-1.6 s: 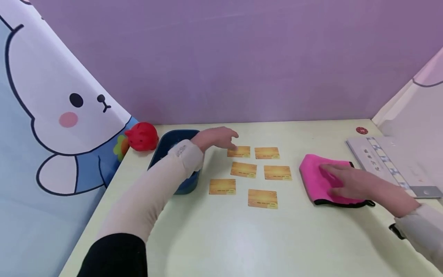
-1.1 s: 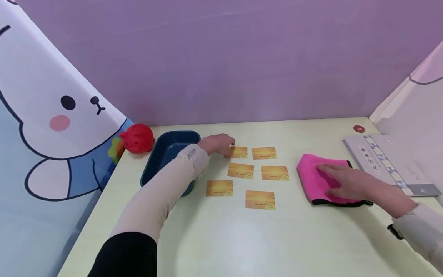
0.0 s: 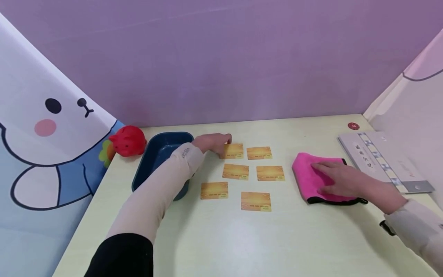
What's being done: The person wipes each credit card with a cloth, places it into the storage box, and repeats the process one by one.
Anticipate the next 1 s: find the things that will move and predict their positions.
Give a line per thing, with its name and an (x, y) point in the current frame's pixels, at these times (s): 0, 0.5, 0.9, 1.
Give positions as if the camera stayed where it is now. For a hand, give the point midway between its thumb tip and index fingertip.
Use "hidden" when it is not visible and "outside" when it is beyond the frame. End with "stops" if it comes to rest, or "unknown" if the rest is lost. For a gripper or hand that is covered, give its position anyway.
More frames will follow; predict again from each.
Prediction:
pink cloth with black trim: (319, 179) (319, 180) (314, 177) (313, 170)
gold credit card: (232, 151) (236, 138) (230, 124) (230, 124)
left hand: (226, 150) (229, 138) (223, 121) (220, 118)
right hand: (313, 179) (314, 178) (316, 173) (315, 167)

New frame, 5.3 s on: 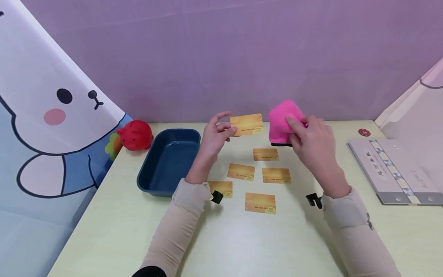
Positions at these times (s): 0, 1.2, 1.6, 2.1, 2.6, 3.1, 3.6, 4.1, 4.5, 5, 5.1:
pink cloth with black trim: (285, 123) (295, 116) (278, 123) (266, 130) (279, 125) (288, 119) (267, 130) (267, 131) (281, 125) (297, 119) (297, 119)
gold credit card: (247, 125) (243, 121) (249, 126) (247, 131) (251, 128) (249, 125) (246, 130) (247, 131) (252, 129) (243, 122) (231, 115)
left hand: (234, 120) (232, 122) (239, 124) (248, 129) (240, 124) (236, 121) (244, 128) (245, 128) (241, 125) (228, 117) (217, 110)
right hand: (289, 126) (300, 119) (283, 126) (270, 135) (284, 128) (294, 121) (271, 134) (272, 134) (287, 127) (303, 121) (304, 120)

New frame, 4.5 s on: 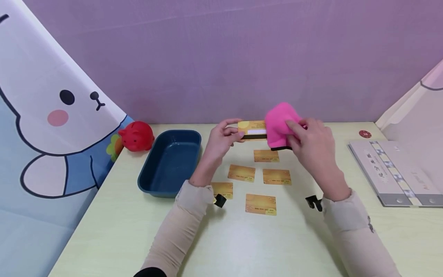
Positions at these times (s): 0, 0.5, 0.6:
pink cloth with black trim: (282, 126) (297, 120) (298, 120)
gold credit card: (253, 130) (244, 123) (232, 116)
left hand: (242, 126) (228, 118) (217, 111)
right hand: (288, 128) (303, 122) (305, 121)

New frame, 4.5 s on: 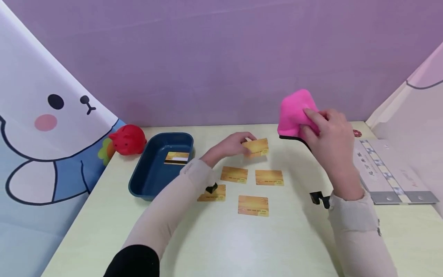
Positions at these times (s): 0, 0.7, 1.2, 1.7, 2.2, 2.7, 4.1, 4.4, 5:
pink cloth with black trim: (297, 115) (297, 114) (296, 113) (264, 128) (266, 128) (286, 119) (262, 130) (271, 128) (293, 118)
gold credit card: (256, 148) (236, 121) (241, 126) (244, 132) (244, 132) (245, 128) (243, 133) (246, 130) (240, 119)
left hand: (253, 146) (227, 117) (230, 121) (240, 126) (238, 126) (232, 122) (241, 127) (236, 124) (230, 120)
right hand: (305, 116) (305, 115) (304, 115) (268, 131) (270, 131) (292, 121) (266, 134) (277, 130) (300, 118)

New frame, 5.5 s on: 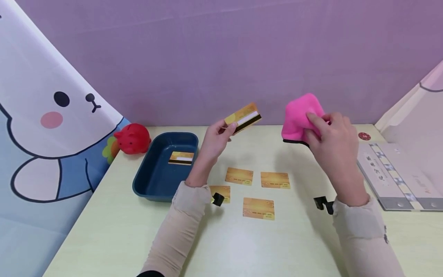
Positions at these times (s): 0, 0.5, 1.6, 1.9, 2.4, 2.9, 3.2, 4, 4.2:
pink cloth with black trim: (302, 119) (295, 118) (275, 127) (294, 121) (271, 129) (270, 131) (273, 130) (294, 123) (295, 121)
gold credit card: (243, 119) (248, 124) (250, 130) (246, 122) (246, 131) (247, 132) (249, 131) (243, 121) (221, 117)
left hand: (235, 127) (237, 121) (243, 123) (233, 118) (241, 125) (244, 126) (242, 125) (228, 116) (206, 112)
right hand: (309, 119) (303, 120) (281, 131) (300, 122) (276, 133) (272, 135) (277, 132) (302, 124) (302, 124)

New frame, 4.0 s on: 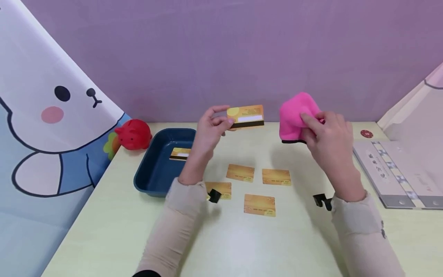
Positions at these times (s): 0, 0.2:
gold credit card: (246, 116) (223, 112)
left hand: (230, 112) (208, 107)

